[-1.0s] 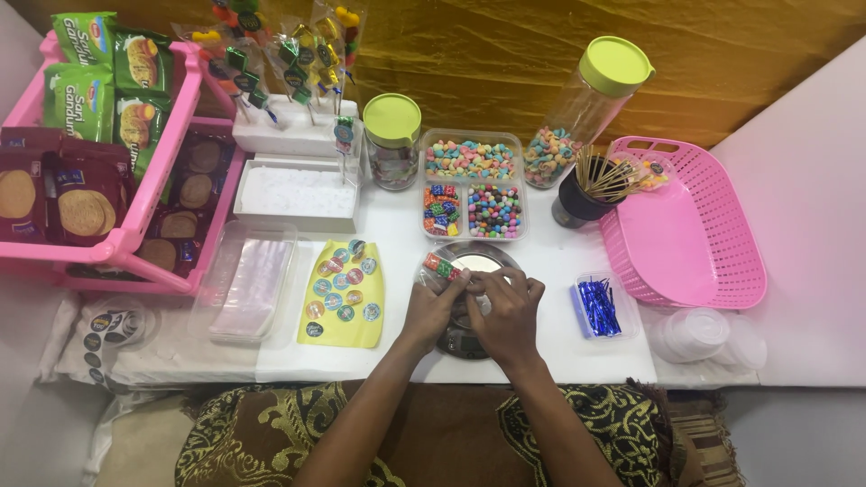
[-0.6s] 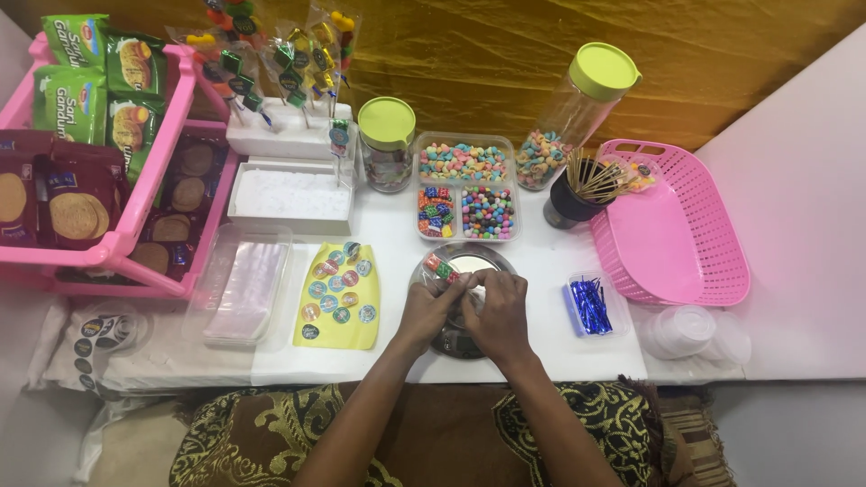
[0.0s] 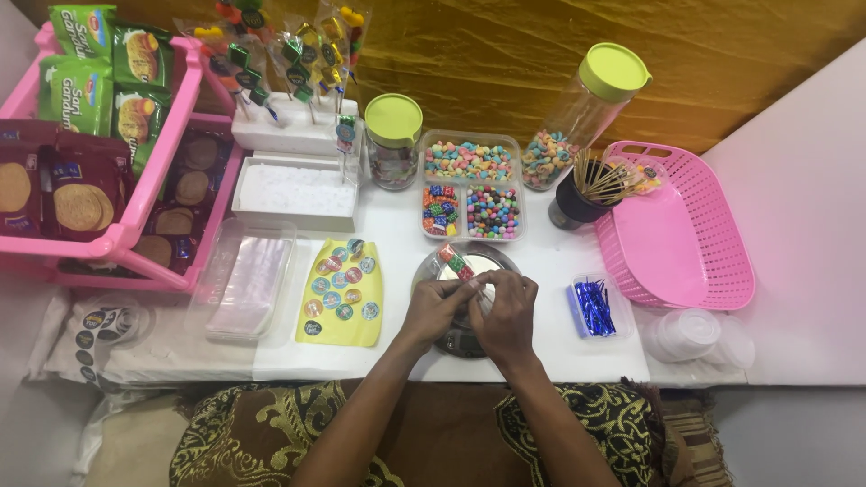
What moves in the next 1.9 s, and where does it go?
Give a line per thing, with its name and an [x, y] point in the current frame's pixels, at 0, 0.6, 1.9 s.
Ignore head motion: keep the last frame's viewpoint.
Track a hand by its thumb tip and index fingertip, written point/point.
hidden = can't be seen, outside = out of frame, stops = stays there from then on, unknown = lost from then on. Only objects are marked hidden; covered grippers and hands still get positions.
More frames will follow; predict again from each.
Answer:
candy skewer in clear plastic wrapper: [461, 268] [457, 267] [444, 263]
left hand: [480, 281]/[481, 288] [474, 273]/[477, 288] [458, 263]/[466, 272]
right hand: [481, 292]/[481, 282] [501, 291]/[507, 270] [468, 320]/[469, 296]

